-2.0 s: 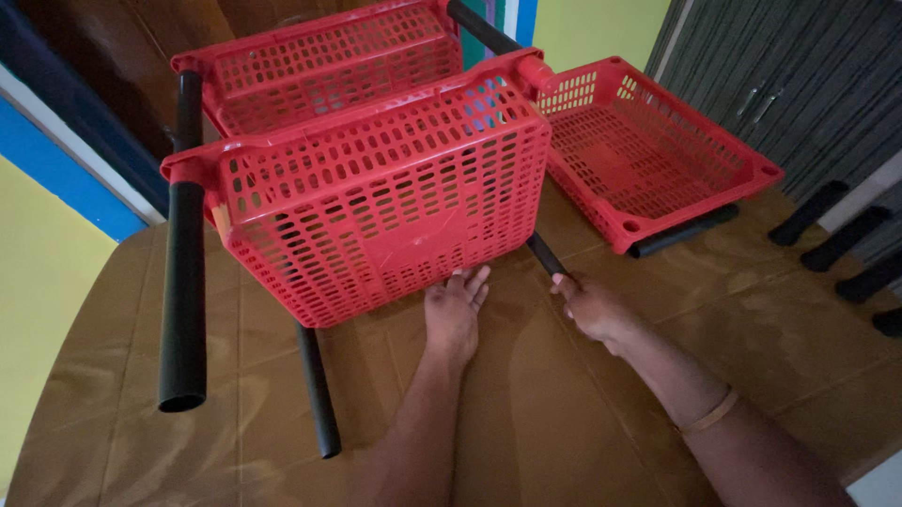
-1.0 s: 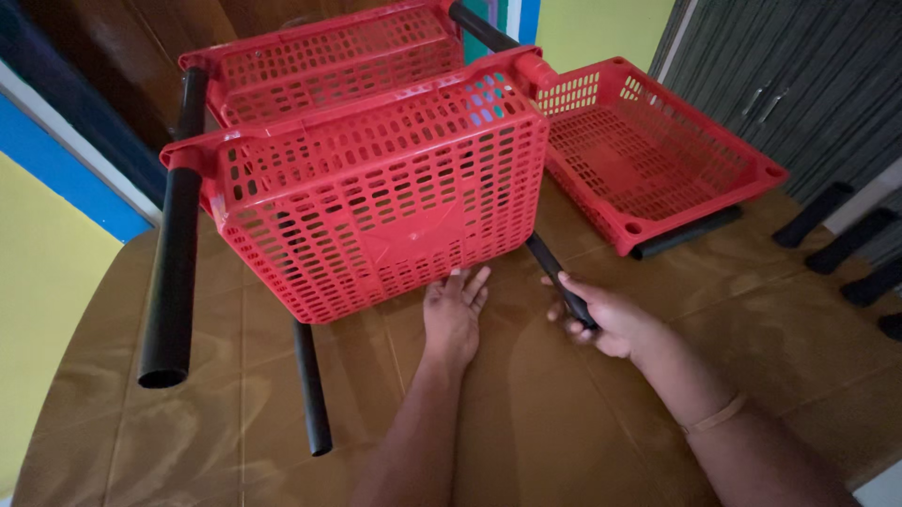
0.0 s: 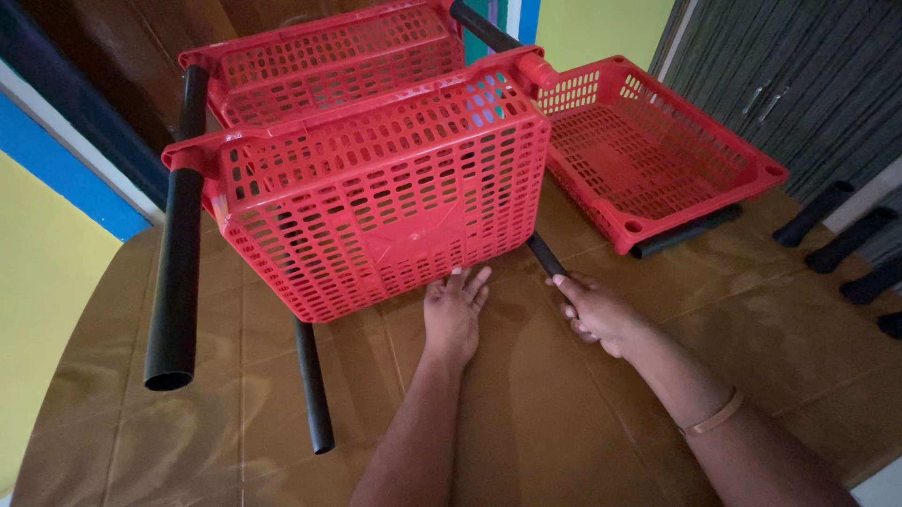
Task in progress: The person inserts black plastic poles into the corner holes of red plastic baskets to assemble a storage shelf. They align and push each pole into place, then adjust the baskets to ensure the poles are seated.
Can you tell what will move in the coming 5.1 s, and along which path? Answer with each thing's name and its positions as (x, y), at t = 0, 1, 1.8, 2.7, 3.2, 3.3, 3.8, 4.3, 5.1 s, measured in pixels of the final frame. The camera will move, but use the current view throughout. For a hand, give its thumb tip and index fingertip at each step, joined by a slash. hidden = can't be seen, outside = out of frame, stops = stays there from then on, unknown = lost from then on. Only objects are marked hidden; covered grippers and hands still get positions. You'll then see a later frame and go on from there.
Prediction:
right hand: (562, 280)/(548, 288) (563, 280)/(551, 289) (570, 278)/(555, 273) (557, 289)/(555, 254) (569, 276)/(555, 266) (565, 276)/(548, 257) (559, 284)/(552, 255) stops

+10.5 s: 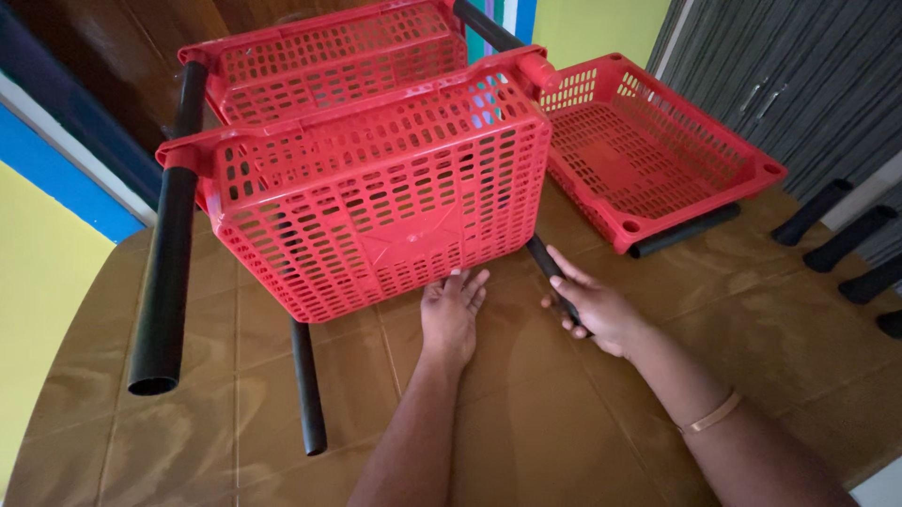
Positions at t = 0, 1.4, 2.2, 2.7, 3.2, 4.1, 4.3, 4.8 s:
right hand: (556, 280)/(553, 251) (559, 288)/(556, 254) (551, 297)/(552, 251) (551, 292)/(557, 250) (551, 298)/(554, 251) stops

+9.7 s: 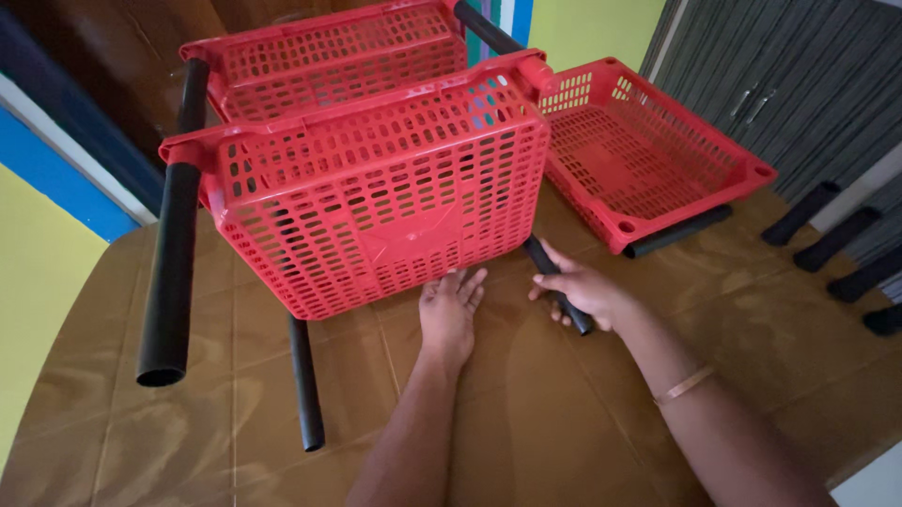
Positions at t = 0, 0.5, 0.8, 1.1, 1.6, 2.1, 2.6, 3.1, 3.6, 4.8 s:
black plastic pole: (557, 284) (554, 276) (552, 276) stops

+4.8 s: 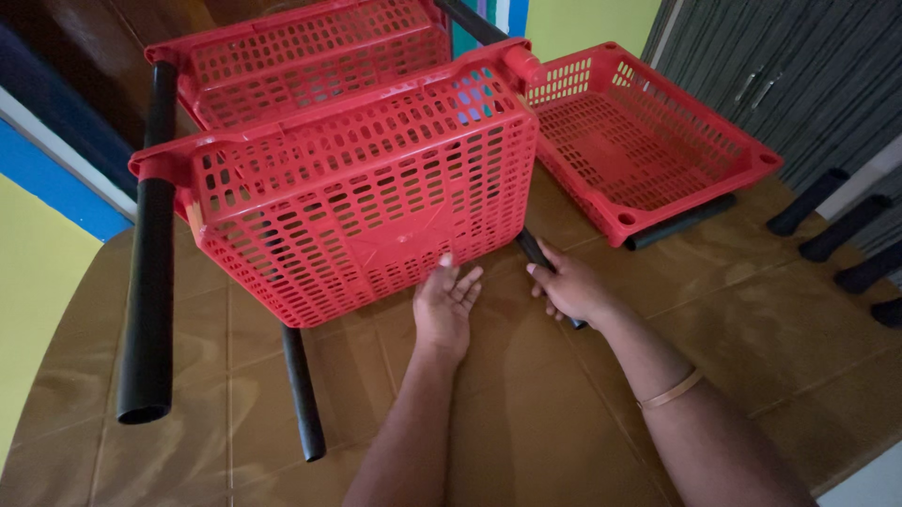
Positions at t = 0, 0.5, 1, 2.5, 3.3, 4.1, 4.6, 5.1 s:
red basket shelf with black poles: (365, 184) (361, 186) (362, 186) (362, 184) (359, 181) (357, 177) (341, 163) (344, 166)
left hand: (439, 259)/(448, 261) (401, 247)/(432, 251) (409, 243)/(433, 253) (442, 267)/(433, 256) (438, 266)/(436, 261) (438, 264)/(437, 259) stops
right hand: (530, 269)/(534, 236) (530, 271)/(531, 237) (530, 271)/(537, 237) (529, 269)/(532, 237) (529, 271)/(534, 236) (529, 277)/(535, 239) (537, 256)/(515, 262) (531, 260)/(525, 272)

